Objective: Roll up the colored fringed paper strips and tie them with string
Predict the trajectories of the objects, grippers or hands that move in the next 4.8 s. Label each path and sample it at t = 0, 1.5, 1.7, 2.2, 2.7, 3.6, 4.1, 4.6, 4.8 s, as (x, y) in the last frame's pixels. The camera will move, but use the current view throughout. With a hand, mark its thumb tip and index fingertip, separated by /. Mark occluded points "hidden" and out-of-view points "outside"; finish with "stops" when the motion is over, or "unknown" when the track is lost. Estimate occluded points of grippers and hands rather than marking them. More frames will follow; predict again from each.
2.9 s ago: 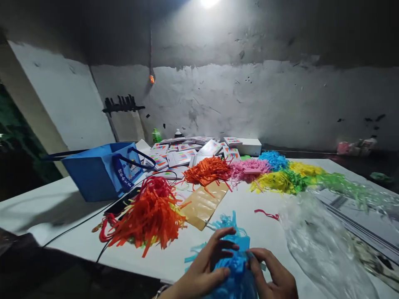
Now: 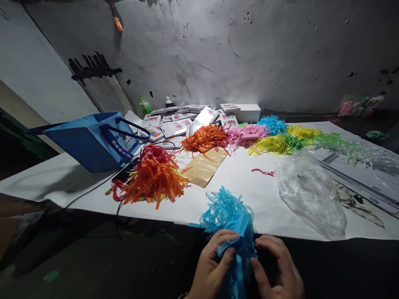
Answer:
folded stack of blue fringed paper: (233, 237) (230, 220) (186, 209) (151, 138) (168, 143) stops
blue fringed paper strip: hidden hidden hidden hidden (237, 201) (262, 211) (241, 196) (241, 201) (241, 201)
left hand: (234, 247)/(240, 240) (156, 256)/(161, 249) (131, 174)/(134, 180) (159, 107)/(163, 106) (232, 199)/(244, 192) (265, 233)/(269, 234) (207, 190)/(210, 184) (229, 213)/(237, 212) (230, 212)/(236, 211)

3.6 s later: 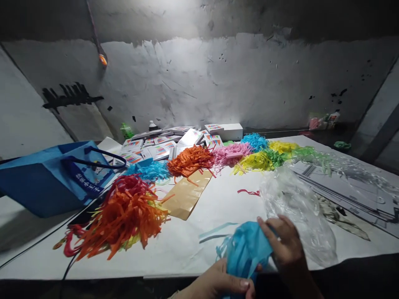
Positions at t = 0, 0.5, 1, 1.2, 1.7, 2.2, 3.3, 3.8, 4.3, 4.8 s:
blue fringed paper strip: (247, 248) (227, 227) (228, 234) (228, 233) (226, 234) (224, 235) (225, 243) (230, 241) stops
left hand: (251, 281)/(258, 279) (189, 225)/(193, 216) (215, 251)/(225, 249) (216, 250)/(223, 248) (216, 250)/(221, 252) (216, 251)/(219, 252) (209, 251)/(217, 252) (216, 232)/(213, 237) stops
right hand: (274, 233)/(261, 219) (245, 251)/(237, 248) (257, 254)/(253, 245) (247, 253)/(242, 244) (238, 251)/(232, 252) (236, 246)/(228, 246) (243, 250)/(234, 245) (253, 232)/(247, 224) (242, 256)/(231, 254) (266, 247)/(260, 238)

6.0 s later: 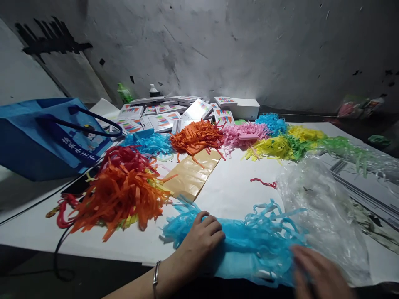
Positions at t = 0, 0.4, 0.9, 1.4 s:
blue fringed paper strip: (238, 237) (229, 242) (231, 237) (232, 238)
left hand: (219, 235)/(224, 239) (221, 249)/(222, 248) (221, 227)/(216, 233) (225, 234)/(226, 238)
right hand: (277, 261)/(267, 241) (244, 258)/(235, 252) (246, 227)/(244, 232) (236, 242)/(230, 240)

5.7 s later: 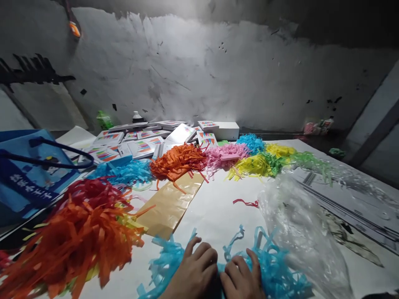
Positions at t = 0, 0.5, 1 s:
blue fringed paper strip: (222, 269) (267, 265) outside
left hand: (221, 268)/(215, 279) (200, 253)/(214, 250) outside
right hand: (230, 270)/(224, 279) (333, 279)/(322, 266) unknown

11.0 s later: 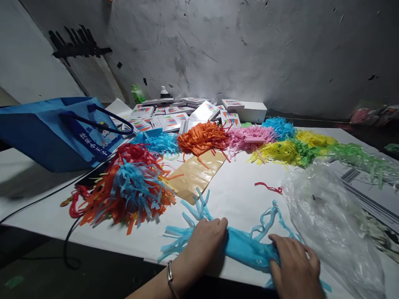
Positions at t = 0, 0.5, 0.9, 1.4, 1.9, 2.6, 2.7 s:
blue fringed paper strip: (244, 248) (241, 247) (235, 260) (235, 264) (235, 268) (235, 266) (235, 272)
left hand: (221, 230)/(223, 234) (221, 229)/(223, 234) (228, 271)/(229, 257) (221, 252)/(219, 260) (227, 272)/(230, 269) (223, 259)/(226, 269) (226, 271)/(229, 275)
right hand: (277, 256)/(269, 237) (254, 277)/(244, 254) (247, 282)/(237, 266) (251, 266)/(247, 270) (247, 278)/(241, 270) (251, 269)/(242, 265) (248, 279)/(242, 275)

